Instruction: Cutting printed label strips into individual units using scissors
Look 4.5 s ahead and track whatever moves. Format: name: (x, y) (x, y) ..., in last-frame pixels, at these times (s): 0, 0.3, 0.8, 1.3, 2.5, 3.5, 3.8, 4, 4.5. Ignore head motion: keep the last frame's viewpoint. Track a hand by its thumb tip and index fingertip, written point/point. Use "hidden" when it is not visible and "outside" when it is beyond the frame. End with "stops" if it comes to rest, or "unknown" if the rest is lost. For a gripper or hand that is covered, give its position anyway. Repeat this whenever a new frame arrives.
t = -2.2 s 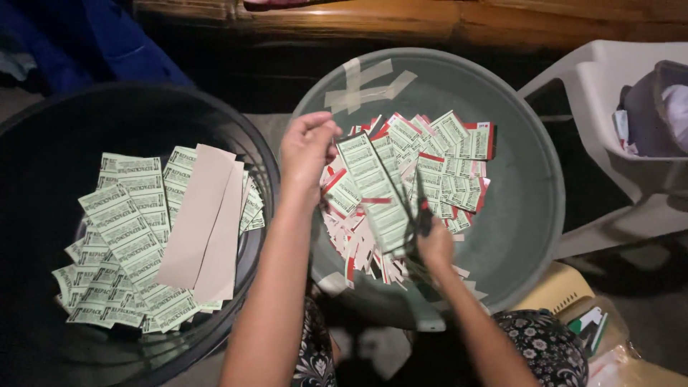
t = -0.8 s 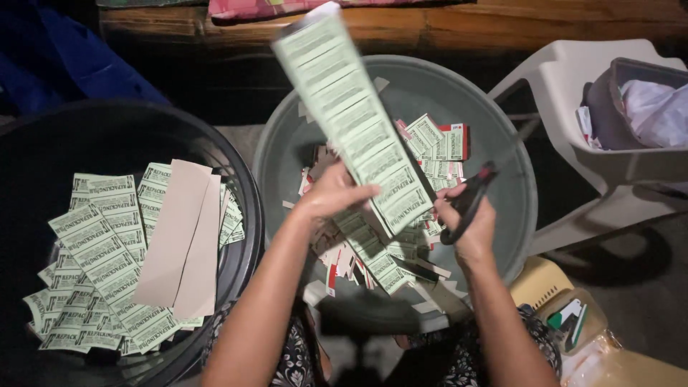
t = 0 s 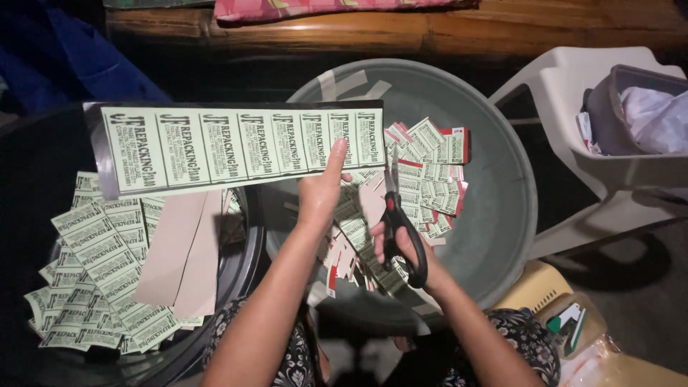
black scissors with red pivot: (391, 206) (391, 207) (390, 205) (396, 204) (384, 208) (374, 221) (378, 217) stops
green label strip with black border: (253, 145) (251, 147) (259, 141) (279, 141) (262, 106) (326, 83) (336, 89) stops
left hand: (344, 152)/(343, 172) (343, 152)/(339, 167) (347, 157)/(344, 172) (359, 171)/(353, 181) (335, 172)/(316, 156) (320, 135)/(312, 134) (328, 138)/(319, 142) stops
right hand: (398, 226)/(370, 231) (398, 228)/(373, 233) (393, 223)/(377, 244) (397, 215)/(381, 239) (389, 224)/(373, 239) (382, 240)/(362, 253) (384, 235)/(365, 250) (385, 237)/(368, 250) (382, 231)/(371, 256)

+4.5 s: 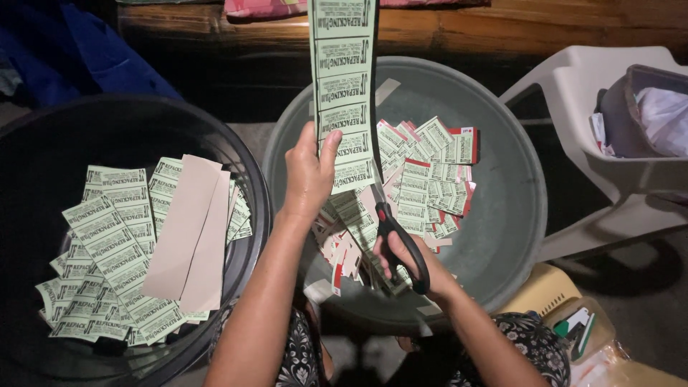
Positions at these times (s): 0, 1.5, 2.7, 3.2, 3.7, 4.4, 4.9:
black scissors with red pivot: (384, 215) (413, 205) (398, 219) (408, 210) (393, 217) (402, 206) (410, 201)
green label strip with black border: (343, 86) (382, 111) (363, 161) (377, 176) (354, 196) (373, 216) (382, 222)
left hand: (336, 136)/(328, 141) (380, 161)/(377, 157) (368, 155)/(360, 164) (382, 171)/(376, 173) (356, 146)/(350, 153) (373, 166)/(369, 173) (387, 181)/(382, 187)
right hand: (389, 229)/(377, 255) (411, 206)/(393, 236) (396, 223)/(374, 237) (403, 205)/(374, 202) (388, 227)/(370, 215) (396, 210)/(376, 204) (403, 199)/(384, 194)

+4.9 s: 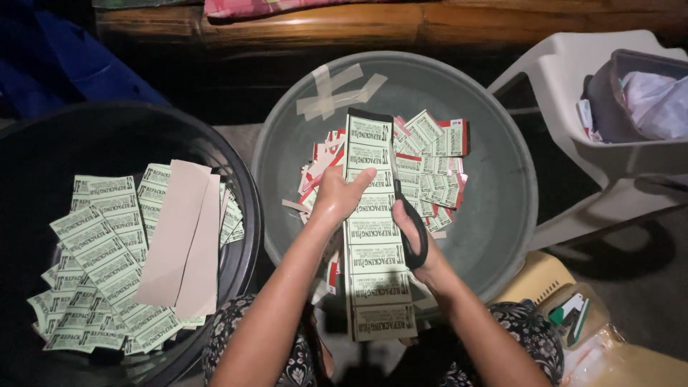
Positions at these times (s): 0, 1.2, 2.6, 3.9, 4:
black scissors with red pivot: (399, 196) (474, 180) (385, 197) stops
green label strip with black border: (373, 218) (347, 152) (258, 148) (331, 87) (326, 84)
left hand: (377, 176)/(372, 183) (427, 203)/(397, 221) (355, 143)/(354, 188) (336, 133)/(338, 144) (329, 132)/(331, 142)
right hand: (390, 194)/(373, 190) (437, 181)/(440, 188) (387, 213)/(374, 236) (391, 215)/(362, 221) (388, 219)/(358, 226)

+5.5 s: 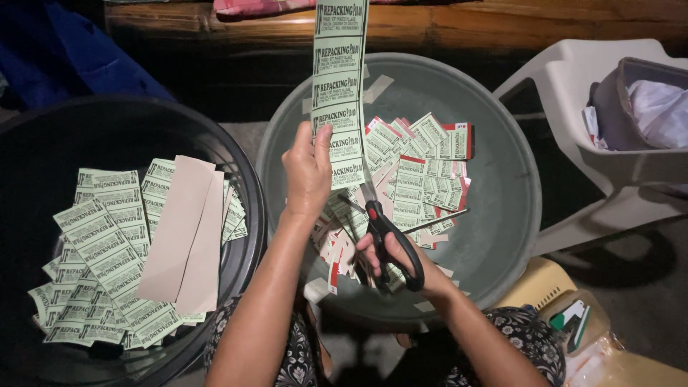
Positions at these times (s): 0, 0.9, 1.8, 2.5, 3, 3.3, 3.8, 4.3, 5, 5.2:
black scissors with red pivot: (374, 214) (387, 208) (420, 194) (385, 219) (392, 210) (398, 204) (384, 213) (398, 200) (411, 186) (437, 180)
green label strip with black border: (339, 86) (367, 94) (403, 119) (350, 180) (363, 185) (370, 191) (353, 221) (373, 226) (376, 237) (325, 183)
left hand: (328, 133)/(326, 139) (357, 146)/(349, 148) (388, 169)/(378, 162) (345, 148)/(341, 154) (357, 157)/(353, 159) (368, 162)/(364, 167) (349, 155)/(345, 158) (369, 164)/(365, 170) (395, 176)/(381, 182) (290, 135)/(289, 146)
right hand: (385, 233)/(357, 248) (394, 218)/(377, 248) (419, 191)/(389, 207) (374, 222)/(357, 216) (381, 217)/(363, 205) (392, 205)/(372, 193) (378, 219)/(359, 205) (391, 197)/(376, 186) (406, 182)/(386, 201) (416, 184)/(410, 203)

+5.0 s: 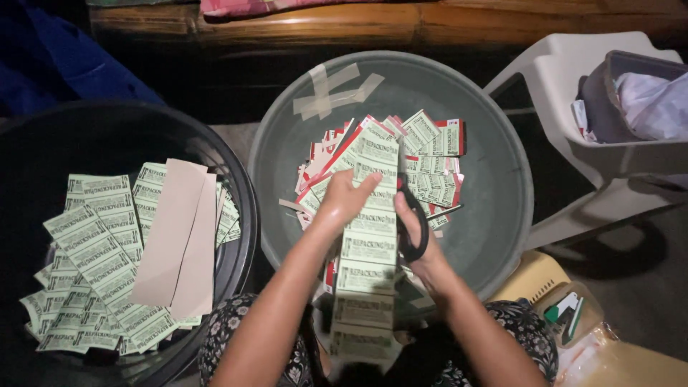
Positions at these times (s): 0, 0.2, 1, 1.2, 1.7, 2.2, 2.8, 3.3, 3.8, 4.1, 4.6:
black scissors with red pivot: (403, 185) (430, 178) (378, 224) (424, 203) (452, 180) (401, 198) (392, 195) stops
green label strip with black border: (370, 236) (318, 184) (118, 218) stops
green label strip with red end: (378, 263) (378, 263) (378, 263) (368, 197) (359, 150) (289, 125) (261, 134) (260, 135) (256, 136) (263, 135) (267, 136)
left hand: (387, 175)/(374, 181) (280, 137)/(280, 148) (232, 128)/(220, 127) (337, 147)/(327, 141) (387, 187)/(362, 192) (320, 146)/(315, 159) (324, 147)/(324, 170) (324, 147)/(324, 170) (324, 146)/(325, 169) (326, 151)/(327, 174) (328, 151)/(328, 174)
right hand: (398, 181)/(379, 200) (408, 182)/(404, 201) (388, 249)/(392, 237) (418, 221)/(417, 209) (414, 203)/(424, 197) (396, 213)/(381, 230) (405, 214)/(371, 227) (404, 214)/(371, 226) (407, 213)/(371, 227) (408, 211)/(372, 225) (396, 208)/(375, 230)

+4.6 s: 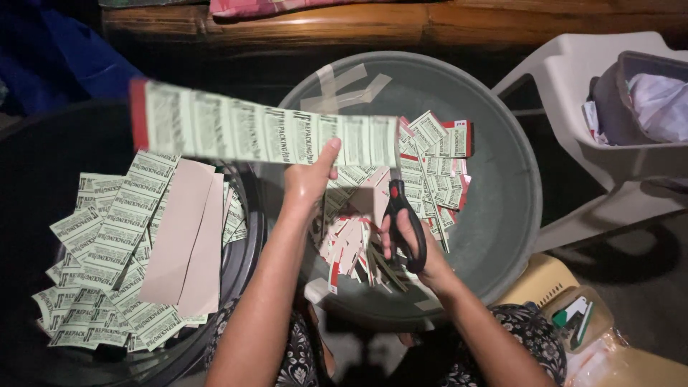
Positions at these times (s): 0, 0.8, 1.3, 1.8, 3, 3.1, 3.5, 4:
black scissors with red pivot: (397, 195) (470, 163) (519, 178) (417, 189) (389, 201) (390, 200) (408, 190) (431, 194)
green label strip with red end: (274, 133) (352, 167) (391, 198) (268, 150) (259, 145) (267, 142) (295, 140) (147, 210)
left hand: (335, 149)/(334, 172) (384, 214)/(373, 198) (438, 242)/(427, 234) (366, 158)/(365, 185) (357, 153)/(362, 188) (363, 160)/(364, 193) (375, 183)/(370, 203) (166, 134)/(190, 143)
right hand: (402, 207)/(381, 229) (441, 173)/(434, 186) (478, 172)/(476, 172) (416, 202)/(388, 208) (392, 216)/(375, 241) (395, 213)/(375, 238) (408, 199)/(385, 225) (417, 215)/(431, 215)

